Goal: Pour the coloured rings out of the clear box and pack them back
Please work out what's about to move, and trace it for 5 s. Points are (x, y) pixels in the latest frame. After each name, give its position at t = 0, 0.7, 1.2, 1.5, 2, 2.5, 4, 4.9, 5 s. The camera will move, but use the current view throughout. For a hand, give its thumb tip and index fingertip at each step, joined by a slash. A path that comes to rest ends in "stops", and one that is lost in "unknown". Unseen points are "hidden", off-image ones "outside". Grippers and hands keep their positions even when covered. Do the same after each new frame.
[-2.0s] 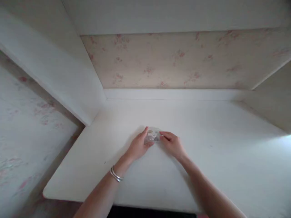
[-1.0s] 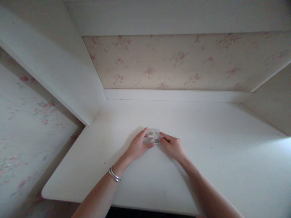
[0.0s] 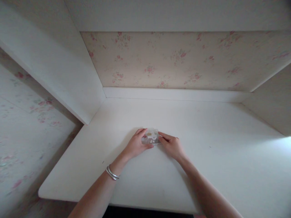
clear plastic box base: (150, 138) (150, 139) (150, 139) (150, 139) (150, 139) (151, 140) (151, 143) stops
clear plastic box lid: (151, 136) (151, 137) (151, 136) (151, 137) (151, 137) (152, 138) (152, 141) stops
bunch of small coloured rings: (151, 137) (151, 138) (151, 138) (151, 138) (150, 139) (151, 140) (151, 143) stops
left hand: (153, 147)/(149, 129) (153, 148)/(150, 131) (153, 148)/(151, 132) (153, 148)/(151, 133) (154, 149)/(149, 130) (154, 148)/(150, 131) (151, 155)/(151, 135) stops
right hand: (161, 137)/(157, 133) (161, 137)/(156, 133) (159, 138)/(156, 132) (158, 138)/(155, 133) (156, 142)/(156, 131) (156, 144)/(154, 133) (159, 151)/(156, 134) (160, 154)/(156, 135) (160, 155)/(156, 135)

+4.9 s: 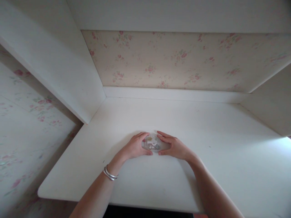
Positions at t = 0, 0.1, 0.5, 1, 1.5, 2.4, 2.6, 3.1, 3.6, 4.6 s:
left hand: (153, 156)/(152, 134) (152, 156)/(151, 134) (152, 155)/(151, 134) (152, 155)/(151, 134) (152, 155)/(152, 134) (152, 155)/(152, 134) (152, 155)/(152, 134) (152, 155)/(152, 134) (154, 152)/(149, 127) (155, 151)/(154, 137)

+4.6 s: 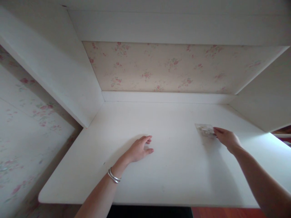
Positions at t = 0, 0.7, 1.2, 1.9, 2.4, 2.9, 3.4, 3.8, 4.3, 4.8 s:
left hand: (153, 150)/(153, 138) (153, 149)/(154, 140) (151, 152)/(156, 146) stops

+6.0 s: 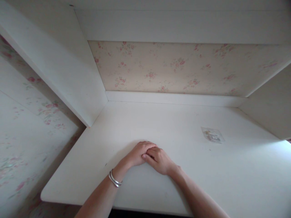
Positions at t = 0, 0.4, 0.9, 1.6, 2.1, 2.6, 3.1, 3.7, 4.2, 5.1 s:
clear plastic box base: (213, 136) (213, 136) (213, 136) (213, 136) (213, 136) (213, 136) (213, 136) (193, 133) (150, 141) (143, 121)
clear plastic box lid: (213, 134) (213, 134) (213, 134) (213, 134) (213, 134) (213, 134) (213, 134) (194, 131) (151, 137) (178, 130)
bunch of small coloured rings: (212, 136) (212, 136) (212, 136) (212, 136) (212, 136) (212, 136) (203, 134) (194, 133) (152, 143) (136, 122)
left hand: (154, 156)/(160, 150) (154, 156)/(159, 150) (154, 156)/(159, 150) (154, 156)/(159, 150) (154, 156)/(159, 150) (154, 156)/(159, 150) (157, 153)/(159, 147) (157, 154)/(157, 143) (154, 149)/(149, 131) (138, 126)/(138, 113)
right hand: (144, 156)/(145, 160) (144, 156)/(145, 160) (144, 156)/(146, 160) (144, 156)/(146, 160) (144, 156)/(145, 160) (145, 157)/(145, 160) (203, 131)/(211, 126) (191, 133)/(197, 128) (152, 143)/(155, 135) (168, 135)/(164, 131)

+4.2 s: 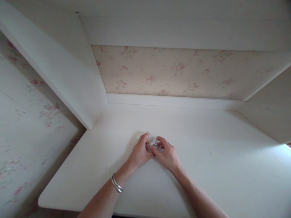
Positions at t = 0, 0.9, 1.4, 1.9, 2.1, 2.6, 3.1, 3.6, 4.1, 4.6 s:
clear plastic box base: (153, 145) (145, 124) (142, 120) (158, 133) (168, 140) (160, 143) (164, 149) (166, 150) stops
clear plastic box lid: (154, 141) (180, 134) (185, 134) (183, 138) (181, 138) (165, 140) (166, 147) stops
bunch of small coloured rings: (153, 146) (137, 125) stops
left hand: (156, 152)/(150, 134) (139, 129)/(139, 115) (131, 121)/(139, 113) (154, 138)/(143, 123) (162, 147)/(152, 130) (161, 152)/(152, 132) (157, 142)/(155, 135) (156, 141)/(157, 137) stops
right hand: (153, 146)/(156, 138) (170, 138)/(165, 135) (170, 137)/(167, 134) (165, 142)/(165, 133) (163, 144)/(164, 134) (159, 146)/(159, 137) (167, 139)/(163, 135) (165, 141)/(162, 137) (166, 140)/(162, 139) (167, 139)/(162, 141)

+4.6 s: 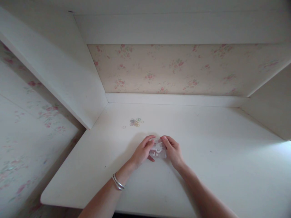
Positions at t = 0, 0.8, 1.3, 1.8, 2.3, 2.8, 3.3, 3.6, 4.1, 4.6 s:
clear plastic box base: (158, 150) (156, 137) (150, 142) (151, 143) (157, 139) (157, 136) (158, 138) (161, 143) (158, 151) (156, 145)
clear plastic box lid: (158, 148) (156, 134) (152, 141) (152, 141) (157, 136) (157, 135) (158, 136) (161, 141) (158, 148) (156, 142)
left hand: (155, 140)/(156, 137) (153, 138)/(155, 139) (153, 140)/(150, 133) (155, 144)/(153, 138) (152, 139)/(155, 137) (156, 143)/(157, 145) (158, 145)/(156, 150) (161, 151)/(159, 154) (153, 140)/(154, 149) (149, 136)/(153, 145)
right hand: (164, 137)/(160, 140) (162, 139)/(158, 133) (159, 146)/(156, 136) (159, 149)/(155, 139) (164, 138)/(161, 132) (164, 138)/(160, 133) (165, 138)/(160, 133) (167, 136)/(162, 136) (162, 140)/(158, 140) (161, 141)/(158, 136)

